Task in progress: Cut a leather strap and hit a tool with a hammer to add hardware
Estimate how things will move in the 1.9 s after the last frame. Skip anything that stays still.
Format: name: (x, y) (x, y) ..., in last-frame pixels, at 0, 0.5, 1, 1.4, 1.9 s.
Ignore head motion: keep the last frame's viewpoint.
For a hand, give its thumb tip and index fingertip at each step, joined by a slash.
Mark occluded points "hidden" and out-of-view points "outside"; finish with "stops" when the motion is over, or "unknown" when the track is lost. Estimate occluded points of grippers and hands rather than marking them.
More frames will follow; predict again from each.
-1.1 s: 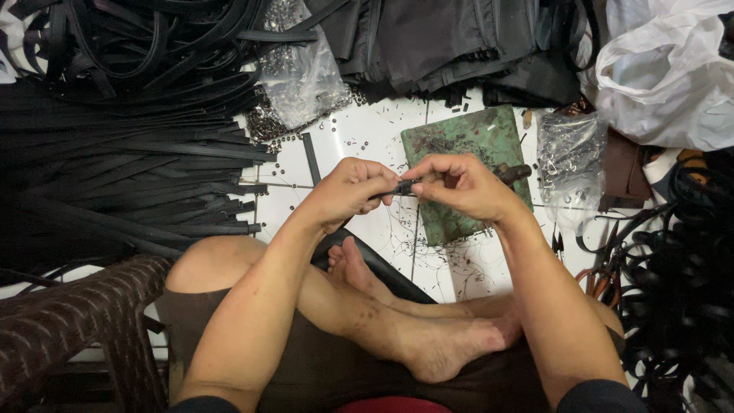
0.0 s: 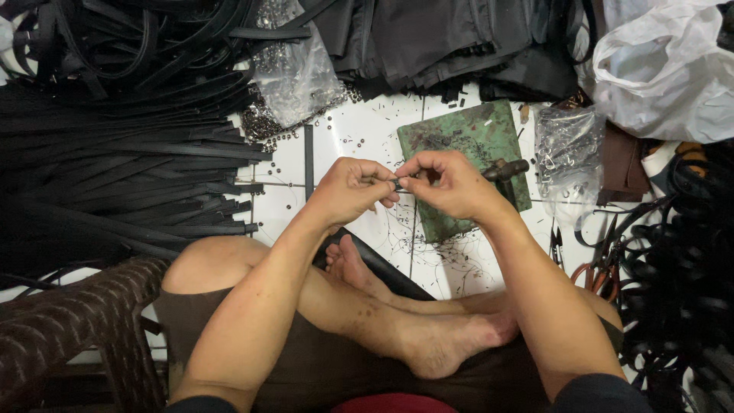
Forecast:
black leather strap with metal clasp: (396, 186) (320, 164) (405, 235) (392, 218) (383, 216)
left hand: (391, 192)/(401, 185) (267, 84)/(259, 76) (330, 118)/(327, 114) (394, 163)/(395, 153) (398, 170)/(407, 156)
right hand: (404, 184)/(398, 176) (342, 212)/(334, 194) (503, 365)/(482, 270) (402, 196)/(396, 211) (393, 192)/(387, 208)

